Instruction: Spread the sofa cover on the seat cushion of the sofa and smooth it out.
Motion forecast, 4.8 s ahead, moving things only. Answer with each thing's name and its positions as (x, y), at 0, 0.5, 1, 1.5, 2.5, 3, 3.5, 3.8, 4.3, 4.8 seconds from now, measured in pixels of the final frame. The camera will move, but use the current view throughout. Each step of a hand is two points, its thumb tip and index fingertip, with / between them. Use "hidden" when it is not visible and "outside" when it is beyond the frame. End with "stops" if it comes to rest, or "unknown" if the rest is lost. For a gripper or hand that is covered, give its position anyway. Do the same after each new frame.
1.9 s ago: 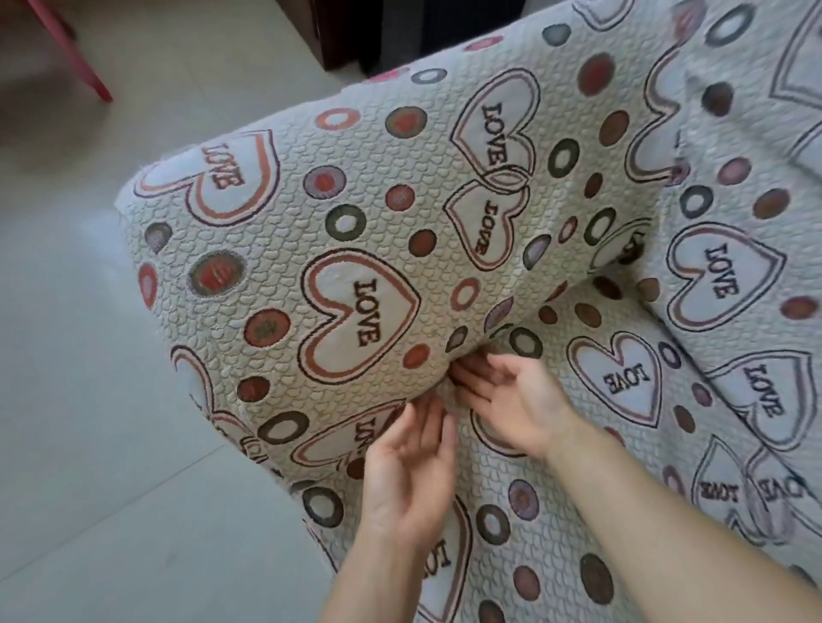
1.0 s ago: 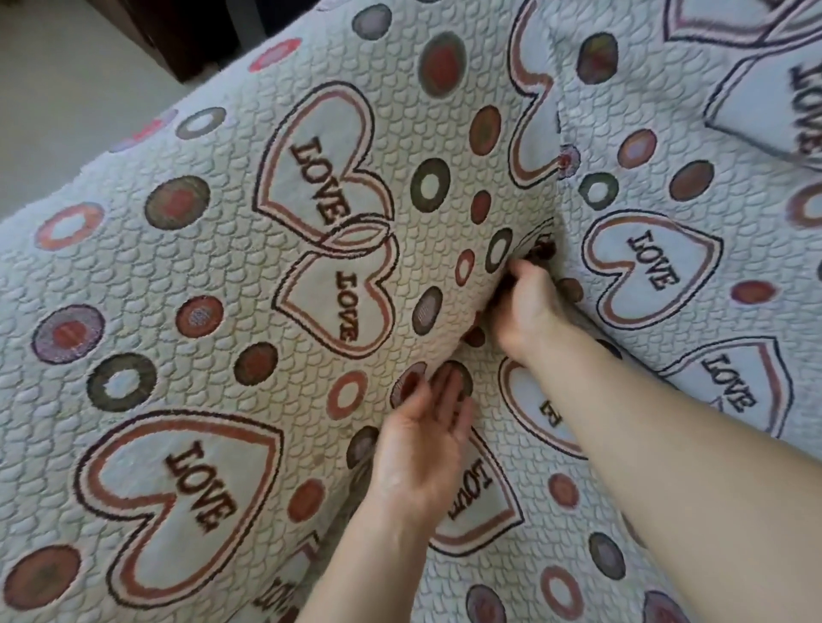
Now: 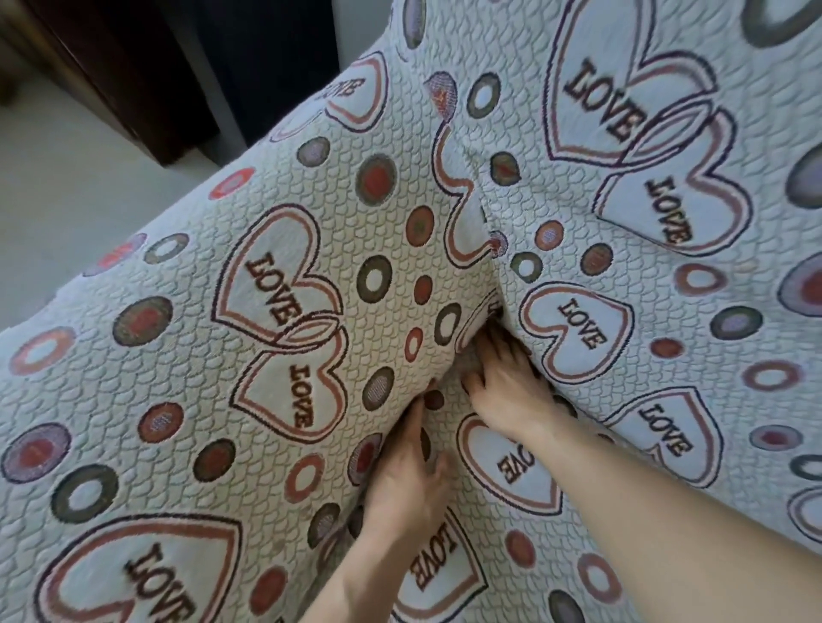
heart-patterned sofa cover: (450, 321) (560, 347) (626, 370) (682, 409) (786, 513) (814, 531) outside outside outside outside
left hand: (447, 440)/(417, 376) (601, 439)/(599, 399) (651, 470)/(668, 429) (706, 500)/(696, 457) (795, 610)/outside outside outside outside outside outside
right hand: (467, 366)/(479, 320) (589, 477)/(620, 427) (660, 512)/(681, 467) (717, 549)/(735, 501) outside outside outside outside outside outside

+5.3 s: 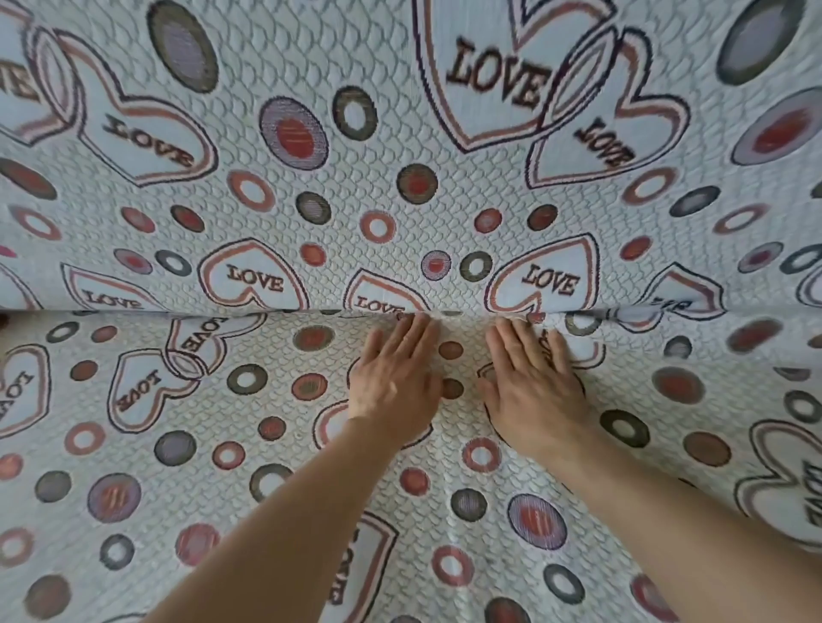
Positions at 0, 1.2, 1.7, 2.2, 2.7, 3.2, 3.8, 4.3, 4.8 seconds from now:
heart-patterned sofa cover: (411, 302) (552, 305) (585, 293) (601, 297) (650, 294) (675, 283) (760, 293) (788, 280) (769, 284)
left hand: (442, 362)/(435, 310) (642, 362)/(613, 317) (686, 373)/(658, 326) (675, 331)/(652, 317) (720, 370)/(715, 323) (763, 354)/(755, 325) outside/(808, 333) outside/(815, 286) outside/(811, 289)
right hand: (483, 372)/(494, 320) (651, 374)/(644, 332) (716, 387)/(692, 345) (682, 357)/(666, 315) (767, 374)/(747, 338) (809, 338)/(808, 337) outside/(814, 339) outside outside/(820, 333)

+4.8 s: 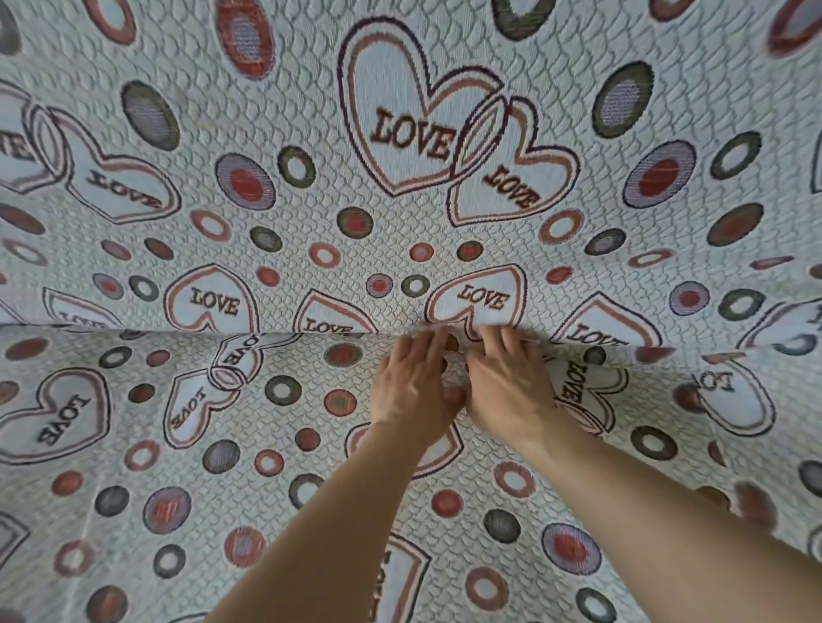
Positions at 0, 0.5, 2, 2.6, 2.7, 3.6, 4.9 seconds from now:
heart-patterned sofa cover: (411, 308) (419, 313) (544, 341) (601, 349) (602, 359) (565, 388) (594, 470)
left hand: (467, 378)/(441, 314) (460, 356)/(454, 324) (665, 380)/(645, 356) (768, 502)/(763, 477) (751, 496)/(754, 469) (811, 609)/(754, 539) outside
right hand: (480, 384)/(466, 352) (485, 357)/(488, 336) (649, 386)/(630, 366) (778, 423)/(697, 412) (785, 417)/(702, 418) (821, 510)/(746, 514) outside

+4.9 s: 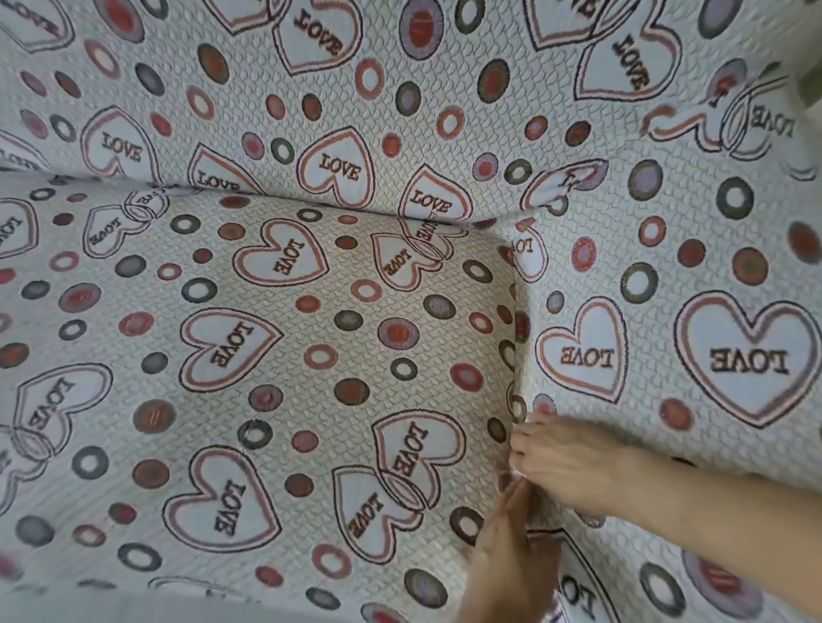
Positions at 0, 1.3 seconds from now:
heart-patterned sofa cover: (405, 289) (339, 358)
left hand: (551, 524)/(542, 455) outside/(567, 613)
right hand: (537, 458)/(523, 452) outside/(549, 612)

